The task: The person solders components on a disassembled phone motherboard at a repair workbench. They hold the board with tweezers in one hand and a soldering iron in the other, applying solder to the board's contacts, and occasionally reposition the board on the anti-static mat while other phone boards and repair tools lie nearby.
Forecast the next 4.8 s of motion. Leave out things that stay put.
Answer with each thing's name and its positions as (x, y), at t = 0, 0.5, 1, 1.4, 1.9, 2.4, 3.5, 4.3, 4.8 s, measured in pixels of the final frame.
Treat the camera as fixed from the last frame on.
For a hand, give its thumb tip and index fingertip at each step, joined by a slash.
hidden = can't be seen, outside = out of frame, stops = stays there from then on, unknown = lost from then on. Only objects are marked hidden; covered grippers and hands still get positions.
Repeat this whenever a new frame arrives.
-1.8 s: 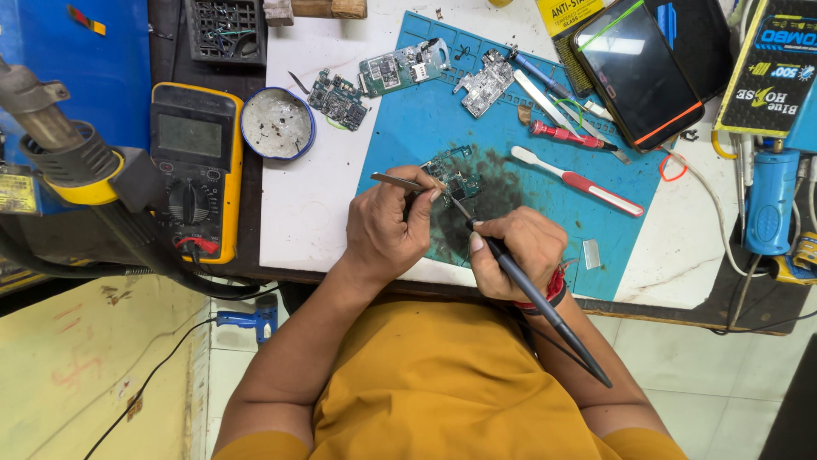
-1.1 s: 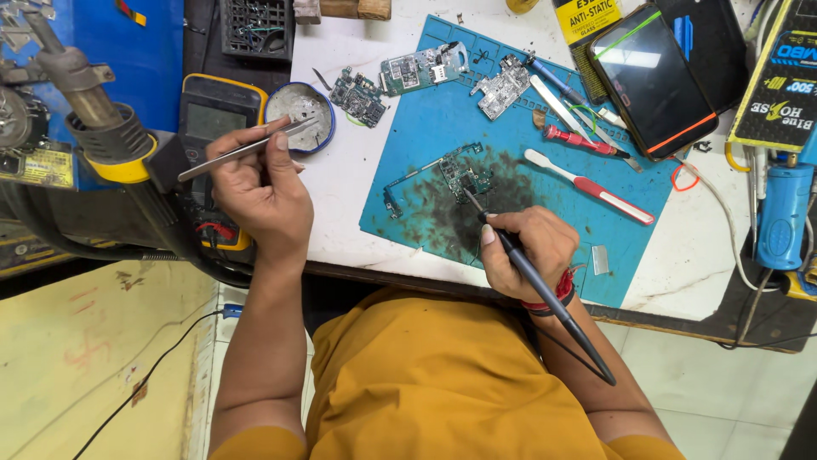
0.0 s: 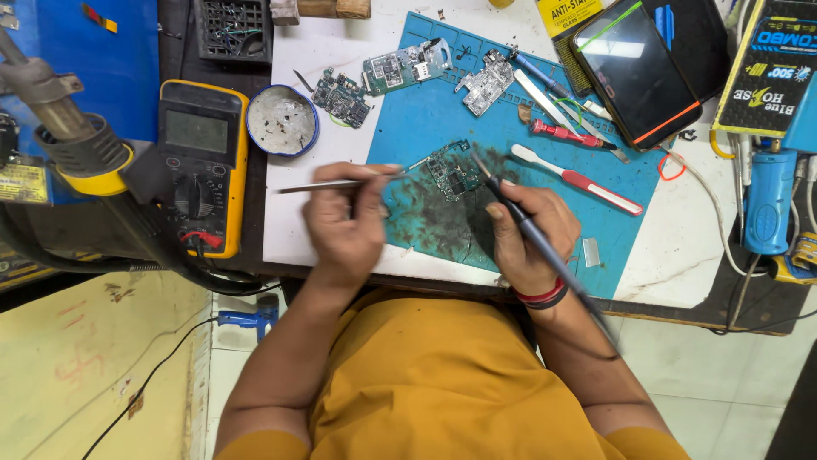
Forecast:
dark grey soldering iron: (539, 240) (541, 257) (537, 258) (533, 257) (532, 265) (531, 268) (517, 286) (545, 262) (538, 269)
metal tweezers: (340, 184) (401, 191) (403, 187) (403, 184) (407, 188) stops
left hand: (379, 178)/(367, 172) (430, 188)/(420, 183) (432, 187)/(422, 183) (431, 182)/(421, 177) (434, 187)/(423, 181) stops
right hand: (488, 202)/(507, 189) (491, 215)/(497, 217) (486, 216)/(492, 218) (483, 212)/(488, 216) (483, 217)/(488, 220) (482, 220)/(489, 223) (478, 234)/(483, 228) (491, 225)/(503, 214) (486, 221)/(491, 220)

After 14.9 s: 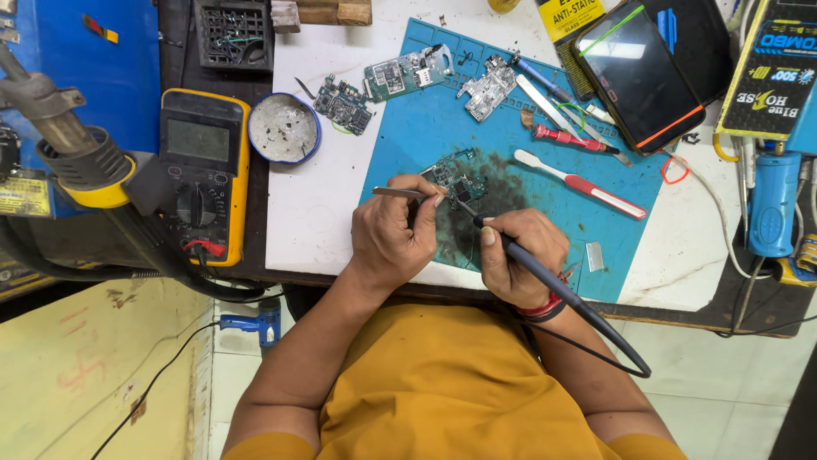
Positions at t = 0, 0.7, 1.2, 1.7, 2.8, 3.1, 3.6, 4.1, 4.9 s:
dark grey soldering iron: (541, 271) (543, 270) (544, 269) (543, 270) (540, 274) (536, 273) (533, 281) (488, 238) (509, 224)
metal tweezers: (411, 194) (412, 195) (412, 194) (411, 193) (412, 193) (413, 193) (411, 191) (385, 182) (369, 199)
left hand: (437, 193)/(426, 190) (437, 193)/(426, 190) (437, 191)/(426, 188) (437, 191)/(427, 189) (438, 191)/(427, 188) (438, 192)/(427, 189) (438, 189)/(424, 186) (419, 179)/(405, 169) (406, 203)/(394, 190)
right hand: (486, 223)/(493, 224) (488, 224)/(493, 224) (488, 222)/(494, 223) (488, 222)/(495, 224) (489, 225)/(494, 224) (485, 226)/(490, 224) (478, 227)/(483, 224) (470, 205)/(469, 191) (477, 220)/(516, 173)

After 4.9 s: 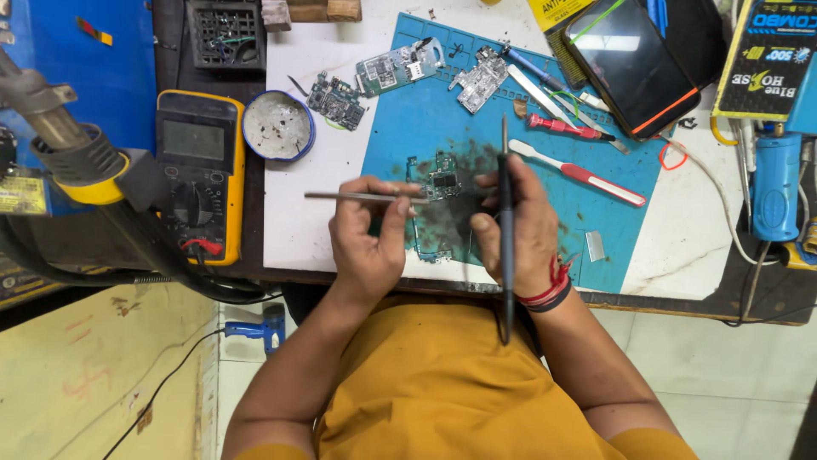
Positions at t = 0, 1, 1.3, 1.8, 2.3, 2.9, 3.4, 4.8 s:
dark grey soldering iron: (507, 217) (543, 258) stops
metal tweezers: (366, 197) (397, 187) stops
left hand: (404, 200)/(391, 186) (429, 187)/(419, 180) stops
right hand: (475, 214)/(513, 166) (497, 222)/(501, 222) stops

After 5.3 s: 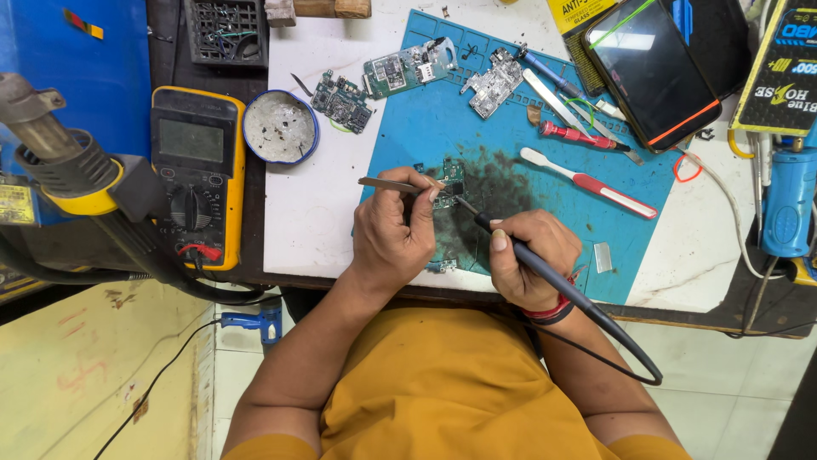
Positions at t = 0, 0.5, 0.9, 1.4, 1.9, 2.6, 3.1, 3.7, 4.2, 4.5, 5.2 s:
dark grey soldering iron: (544, 268) (543, 270) (542, 269) (529, 257) (469, 204) (462, 211) (497, 216) (493, 219) (548, 233) (538, 234) (535, 240)
metal tweezers: (401, 187) (400, 188) (401, 187) (398, 179) (337, 177) (244, 155) (228, 166) (233, 160) (345, 184) (369, 181) (374, 184)
green L-shaped phone motherboard: (447, 181) (447, 181) (447, 181) (447, 181) (439, 183) (423, 183) stops
left hand: (433, 187)/(423, 180) (433, 189)/(423, 182) (434, 188)/(424, 181) (430, 182)/(420, 174) (376, 171)/(359, 162) (274, 137)/(257, 136) (257, 146)/(239, 146) (262, 142)/(243, 143) (380, 178)/(367, 171) (402, 178)/(390, 171) (408, 181)/(396, 175)
right hand: (497, 227)/(502, 227) (497, 226)/(502, 226) (497, 227)/(502, 227) (496, 213)/(502, 198) (419, 212)/(467, 150) (429, 212)/(443, 171) (468, 194)/(497, 162) (466, 195)/(490, 171) (507, 203)/(503, 194) (497, 205)/(497, 204) (492, 210)/(495, 209)

